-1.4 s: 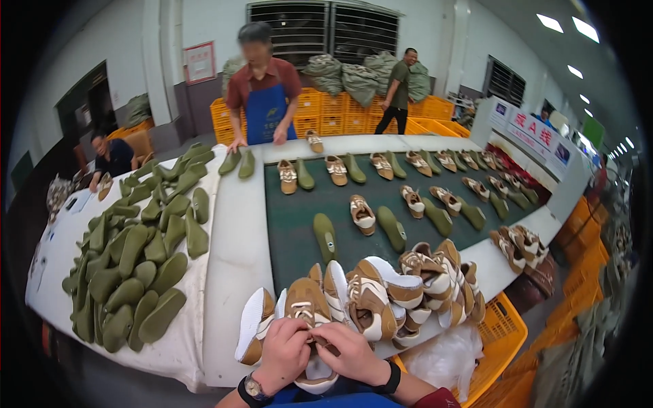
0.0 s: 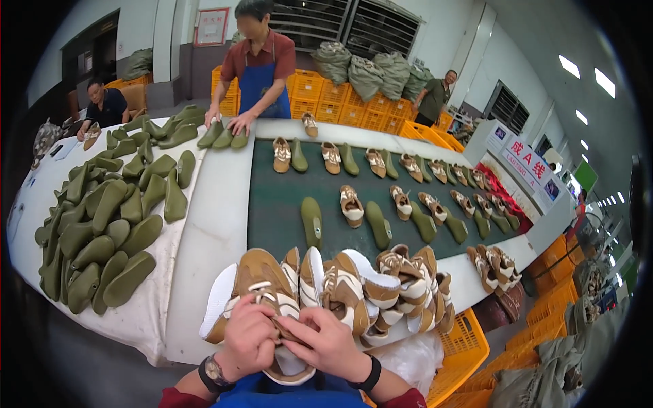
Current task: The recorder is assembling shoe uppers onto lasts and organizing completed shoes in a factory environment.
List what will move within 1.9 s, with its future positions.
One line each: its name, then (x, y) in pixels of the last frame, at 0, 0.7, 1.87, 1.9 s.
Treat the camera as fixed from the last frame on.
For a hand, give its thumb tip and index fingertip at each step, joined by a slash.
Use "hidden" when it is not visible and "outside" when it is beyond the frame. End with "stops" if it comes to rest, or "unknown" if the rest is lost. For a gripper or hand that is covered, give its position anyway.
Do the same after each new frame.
brown and white laced sneaker upper: (271, 306) (289, 302) (304, 318) (302, 320)
left hand: (267, 333)/(273, 338) (309, 340)/(299, 329) (100, 178)/(81, 157) (97, 174)/(81, 154)
right hand: (289, 342)/(283, 320) (319, 334)/(312, 315) (336, 336)/(333, 326) (337, 337)/(334, 327)

